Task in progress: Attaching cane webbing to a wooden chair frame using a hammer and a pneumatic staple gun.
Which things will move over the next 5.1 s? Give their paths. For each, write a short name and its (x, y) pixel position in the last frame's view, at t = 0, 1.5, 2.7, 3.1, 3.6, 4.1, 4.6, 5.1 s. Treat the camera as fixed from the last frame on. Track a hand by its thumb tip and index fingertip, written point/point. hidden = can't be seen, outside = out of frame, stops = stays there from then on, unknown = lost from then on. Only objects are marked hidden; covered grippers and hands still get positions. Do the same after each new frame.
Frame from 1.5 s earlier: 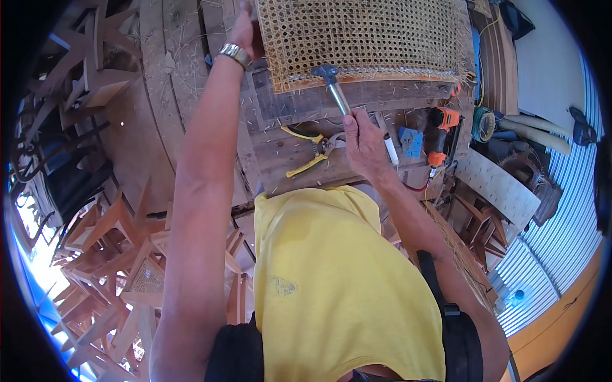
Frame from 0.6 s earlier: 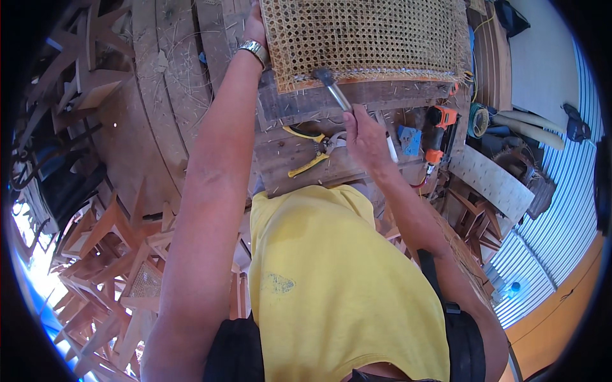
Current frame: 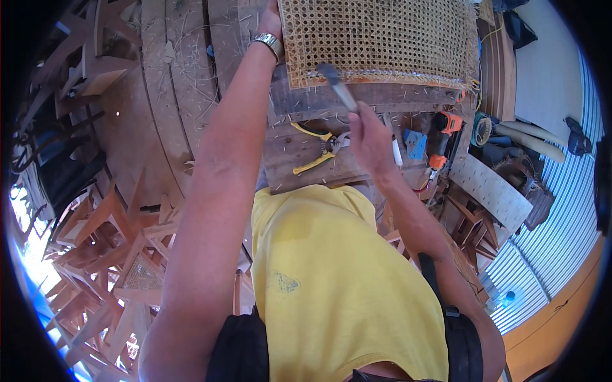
metal-handled hammer: (344, 95) (368, 148) (363, 148) stops
orange pneumatic staple gun: (445, 136) (445, 136) (446, 130) (480, 149) (372, 69) (351, 66) (355, 65) (346, 66)
left hand: outside/(287, 5) outside/(289, 6) (255, 4)/(273, 8) (268, 1)/(288, 6) outside/(292, 3) outside outside/(284, 5) outside/(290, 1)
right hand: (354, 112)/(356, 104) (366, 161)/(372, 162) (433, 145)/(448, 134) (473, 162)/(476, 155) (389, 100)/(392, 76) (369, 94)/(373, 77) (374, 93)/(377, 75) (372, 89)/(373, 78)

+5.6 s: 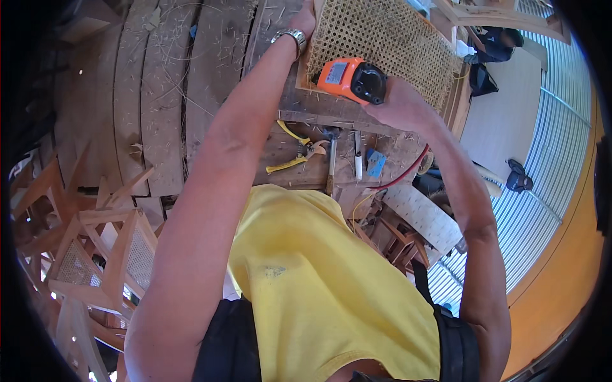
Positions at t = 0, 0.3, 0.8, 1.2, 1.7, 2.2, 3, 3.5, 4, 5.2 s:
metal-handled hammer: (333, 159) (333, 159) (333, 159) (333, 159) (337, 155) (353, 131) (326, 105) (329, 107) (352, 116) (423, 135)
orange pneumatic staple gun: (352, 82) (403, 160) (402, 164) (394, 155) (400, 158) stops
left hand: (307, 1)/(307, 9) outside/(311, 8) outside/(296, 7) outside/(296, 7) outside/(299, 10) (295, 1)/(313, 16) outside/(307, 10) outside/(316, 7) outside/(302, 12) outside
right hand: (370, 107)/(370, 96) (400, 181)/(406, 159) (397, 171)/(410, 165) (390, 165)/(406, 160) (333, 167)/(341, 162) (344, 144)/(338, 142) (326, 121)/(329, 128) (325, 122)/(328, 131) (353, 136)/(348, 141) (421, 145)/(416, 147)

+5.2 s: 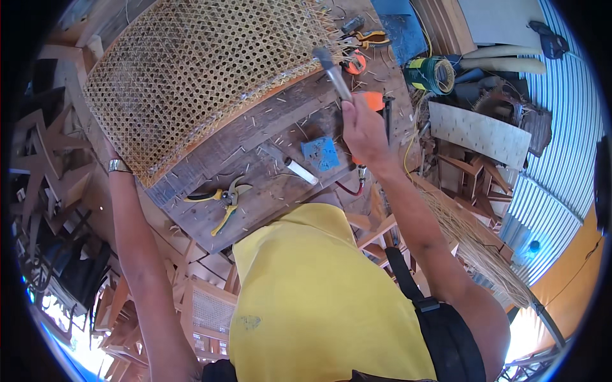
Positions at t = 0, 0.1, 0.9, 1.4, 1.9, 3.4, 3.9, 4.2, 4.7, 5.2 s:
metal-handled hammer: (339, 84) (339, 83) (341, 79) (353, 79) (345, 76) (329, 84) (329, 84) (326, 90) (317, 86) (302, 99)
right hand: (346, 101)/(349, 105) (345, 98)/(348, 102) (348, 99)/(351, 108) (351, 96)/(354, 106) (353, 95)/(355, 103) (336, 104)/(343, 112) (335, 100)/(341, 110) (329, 105)/(337, 115) (321, 105)/(331, 113) (310, 114)/(321, 121)

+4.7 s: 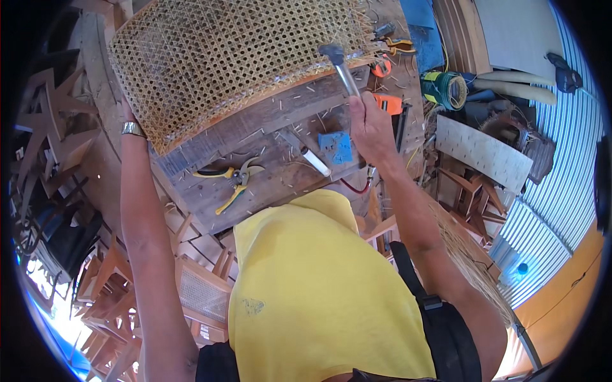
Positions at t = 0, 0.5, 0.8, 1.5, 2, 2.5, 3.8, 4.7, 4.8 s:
metal-handled hammer: (347, 81) (331, 91) (318, 95) (310, 95) (315, 96) (297, 99) (271, 159) stops
orange pneumatic staple gun: (390, 112) (390, 112) (390, 112) (390, 112) (390, 112) (390, 112) (390, 112) (389, 132) (355, 123)
left hand: (126, 82)/(142, 74) (127, 83)/(145, 75) (127, 83)/(146, 74) (129, 83)/(146, 75) (133, 84)/(150, 76) (134, 83)/(148, 78) (134, 81)/(151, 74) (141, 76)/(161, 68) (139, 73)/(162, 65)
right hand: (349, 100)/(356, 109) (338, 106)/(345, 115) (328, 110)/(337, 118) (321, 111)/(328, 119) (314, 114)/(323, 123) (304, 119)/(315, 128) (331, 147)/(349, 132) (360, 160)/(368, 151) (328, 154)/(335, 137)

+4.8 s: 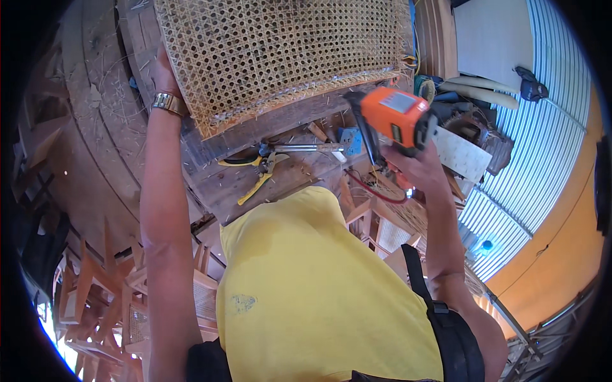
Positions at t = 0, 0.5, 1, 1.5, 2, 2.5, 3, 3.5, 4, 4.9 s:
orange pneumatic staple gun: (392, 124) (367, 97) (367, 96) (366, 97) (361, 95) (391, 105) (398, 102) (402, 103) (411, 110) (401, 112)
left hand: (162, 40)/(186, 37) (165, 36)/(193, 31) (167, 38)/(192, 31) (166, 37)/(192, 31) (166, 37)/(194, 32) (164, 42)/(186, 38) (157, 52)/(179, 49) (151, 59)/(172, 54) (147, 56)/(167, 52) (151, 54)/(169, 49)
right hand: (386, 148)/(389, 135) (361, 125)/(361, 110) (360, 122)/(362, 108) (360, 126)/(360, 112) (359, 126)/(358, 111) (383, 132)/(383, 119) (387, 126)/(389, 111) (390, 122)/(392, 110) (399, 129)/(401, 119) (390, 133)/(393, 123)

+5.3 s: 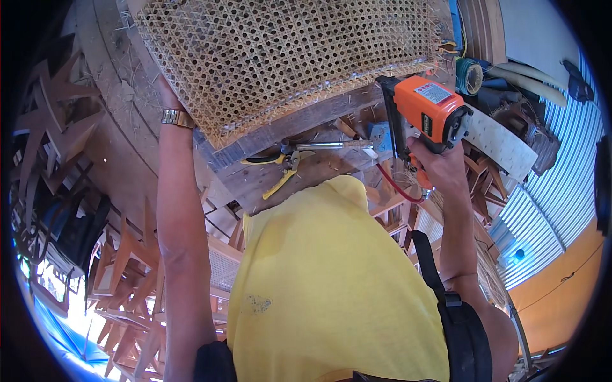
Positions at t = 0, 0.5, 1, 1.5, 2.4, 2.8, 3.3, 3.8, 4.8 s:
metal-handled hammer: (323, 145) (323, 145) (323, 145) (323, 145) (323, 145) (323, 145) (323, 145) (323, 145) (328, 119)
orange pneumatic staple gun: (426, 115) (397, 123) (384, 122) (362, 121) (349, 114) (418, 129) (444, 110) (425, 112) (425, 112)
left hand: (164, 64)/(186, 54) (169, 58)/(192, 48) (172, 54)/(196, 46) (172, 54)/(194, 46) (171, 53)/(197, 42) (169, 52)/(195, 41) (161, 59)/(188, 50) (157, 60)/(179, 50) (172, 48)/(196, 37)
right hand: (410, 141)/(415, 125) (381, 154)/(387, 131) (371, 155)/(374, 129) (359, 155)/(357, 128) (349, 147)/(347, 123) (404, 155)/(408, 141) (433, 116)/(451, 111) (348, 155)/(353, 137) (334, 134)/(341, 137)

